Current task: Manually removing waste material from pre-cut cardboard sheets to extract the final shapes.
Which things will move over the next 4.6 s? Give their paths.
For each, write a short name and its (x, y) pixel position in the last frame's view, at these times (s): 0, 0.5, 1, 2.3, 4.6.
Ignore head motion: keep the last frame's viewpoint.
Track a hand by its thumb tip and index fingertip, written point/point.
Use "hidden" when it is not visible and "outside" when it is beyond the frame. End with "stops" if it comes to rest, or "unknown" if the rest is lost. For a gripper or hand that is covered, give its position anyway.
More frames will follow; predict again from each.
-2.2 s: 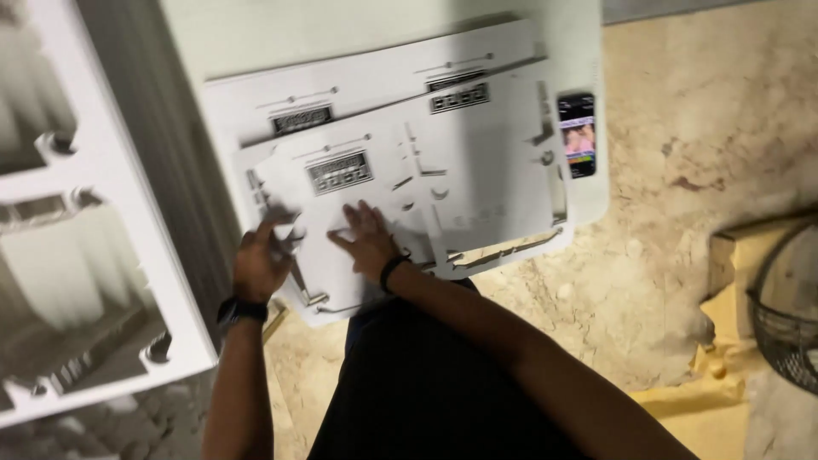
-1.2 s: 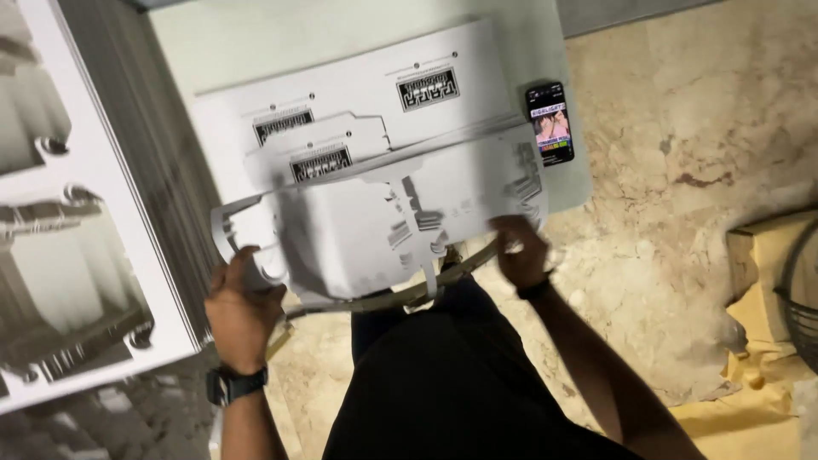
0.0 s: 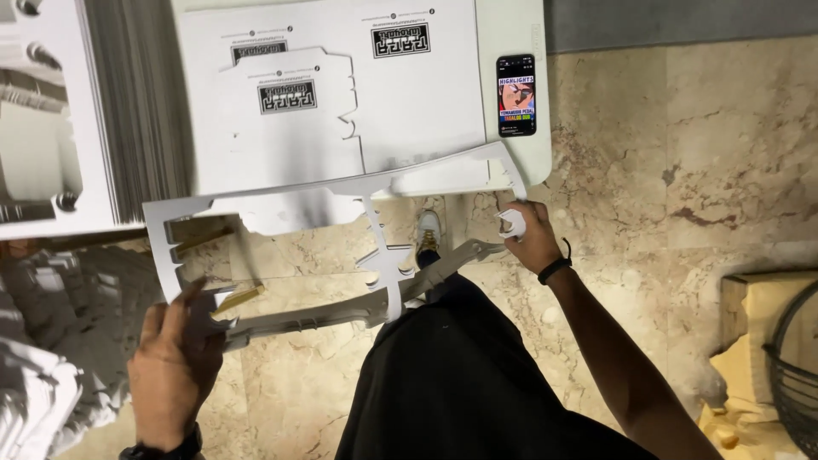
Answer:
white cardboard waste frame: (377, 249) (348, 334) (318, 381) (377, 356) outside
left hand: (219, 338)/(198, 279) (161, 456)/(125, 407) outside outside/(211, 430) outside
right hand: (510, 240)/(509, 206) (495, 291)/(497, 257) (472, 318)/(469, 290) (515, 280)/(498, 248) outside

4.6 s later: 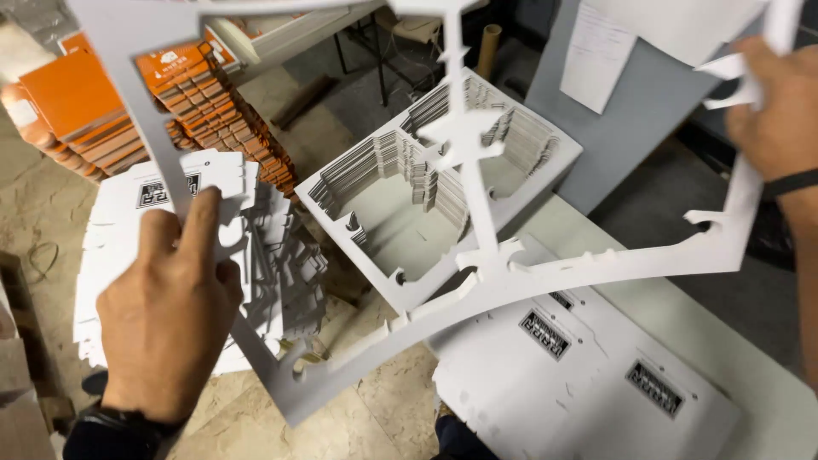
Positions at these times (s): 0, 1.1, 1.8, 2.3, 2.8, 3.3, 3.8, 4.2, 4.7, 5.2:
white cardboard waste frame: (463, 134) (426, 165) (426, 170) (429, 181) (435, 192) (438, 196) (436, 186) (439, 174) (439, 191) (437, 194)
left hand: (211, 267)/(208, 197) (319, 187)/(325, 141) (338, 190)/(324, 142) (347, 203)/(326, 165) (332, 223)/(319, 191) (361, 247)/(327, 224) (325, 171)/(331, 164) (332, 161)/(334, 139) (341, 202)/(331, 165) (345, 228)/(324, 198)
right hand: (739, 112)/(734, 47) (522, 107)/(498, 98) (521, 118)/(495, 99) (518, 121)/(495, 104) (518, 130)/(499, 111) stops

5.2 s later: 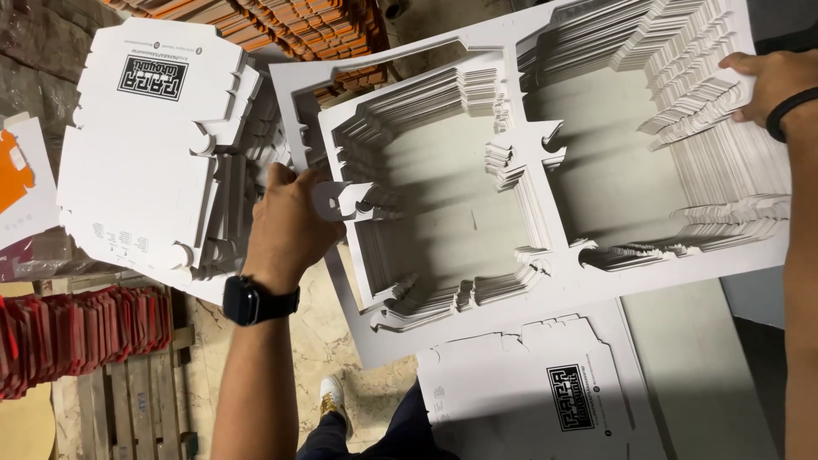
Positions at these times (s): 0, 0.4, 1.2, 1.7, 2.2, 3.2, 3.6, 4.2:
white cardboard waste frame: (534, 166) (537, 170) (546, 167) (548, 166) (557, 167) stops
bunch of white die-cut box blanks: (527, 394) (527, 394) (527, 394) (527, 394) (527, 394) (492, 399) outside (49, 266)
left hand: (329, 230)/(323, 170) (344, 224)/(339, 186) (367, 225)/(361, 186) (389, 223)/(373, 179) (448, 359)/(449, 338) (442, 390)/(434, 353) outside outside
right hand: (731, 119)/(727, 67) (735, 120)/(726, 65) (740, 121)/(725, 67) (718, 277)/(740, 264) outside outside outside outside/(504, 457)

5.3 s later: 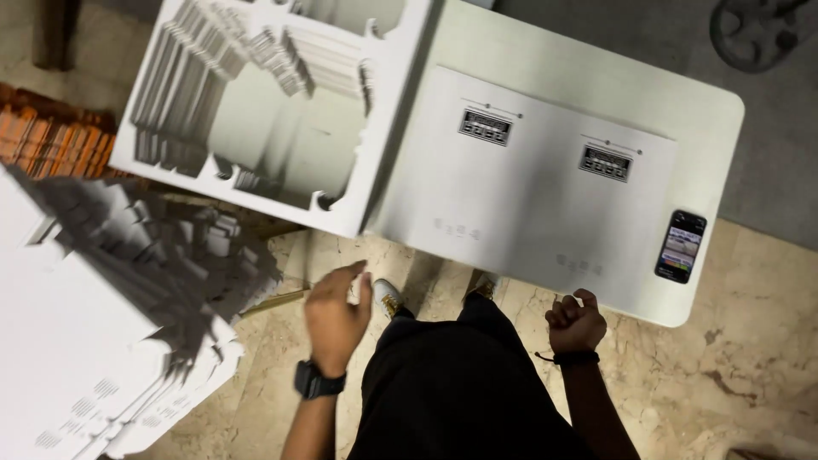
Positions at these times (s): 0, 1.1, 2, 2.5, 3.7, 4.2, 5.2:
left hand: (368, 276)/(368, 269) (390, 100)/(354, 59) (407, 31)/(376, 28) (440, 168)/(431, 142) (389, 213)/(364, 203) (381, 220)/(361, 212) (407, 226)/(375, 215)
right hand: (574, 310)/(581, 295) (683, 280)/(679, 284) (622, 299)/(616, 302) (609, 317)/(627, 312) (611, 301)/(627, 296) (609, 303)/(626, 298) (614, 293)/(631, 296)

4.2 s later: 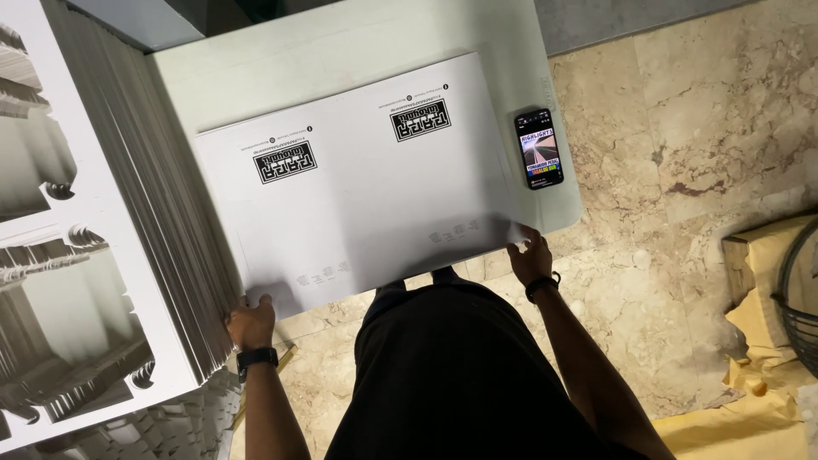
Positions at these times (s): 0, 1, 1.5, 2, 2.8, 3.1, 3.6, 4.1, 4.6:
left hand: (266, 305)/(248, 305) (293, 295)/(258, 303) (307, 328)/(251, 301) (294, 318)/(261, 305) (282, 311)/(259, 309) (280, 305)/(260, 305) (270, 309)/(273, 311) (277, 309)/(263, 307) (283, 314)/(266, 310)
right hand: (506, 248)/(521, 231) (512, 229)/(530, 219) (514, 251)/(529, 218) (518, 242)/(529, 218) (521, 251)/(533, 220) (513, 251)/(528, 218) (512, 248)/(532, 216) stops

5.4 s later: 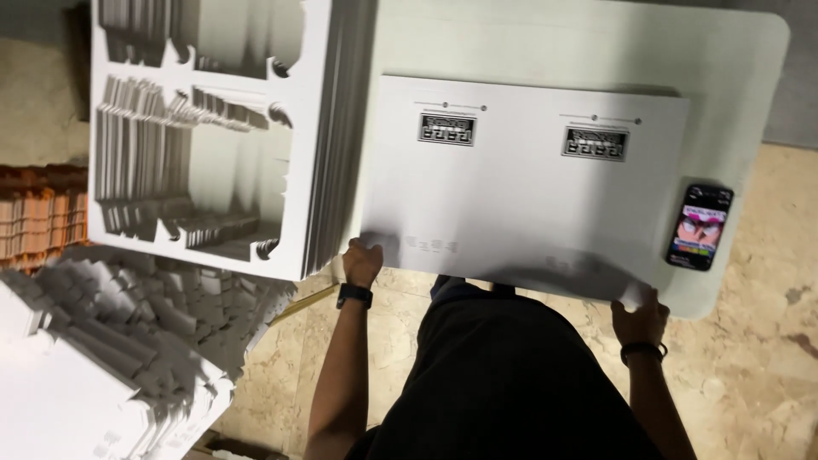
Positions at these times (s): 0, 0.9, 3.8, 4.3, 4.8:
bunch of printed pre-cut cardboard sheets: (518, 185) (518, 184) (517, 255) (500, 182) (493, 198)
left hand: (374, 248)/(360, 246) (391, 204)/(388, 227) (365, 272)/(343, 264) (374, 213)/(345, 238) (459, 294)/(453, 302)
right hand: (611, 301)/(650, 285) (629, 288)/(652, 285) (678, 329)/(675, 319) (618, 244)/(628, 251) (605, 264)/(616, 273)

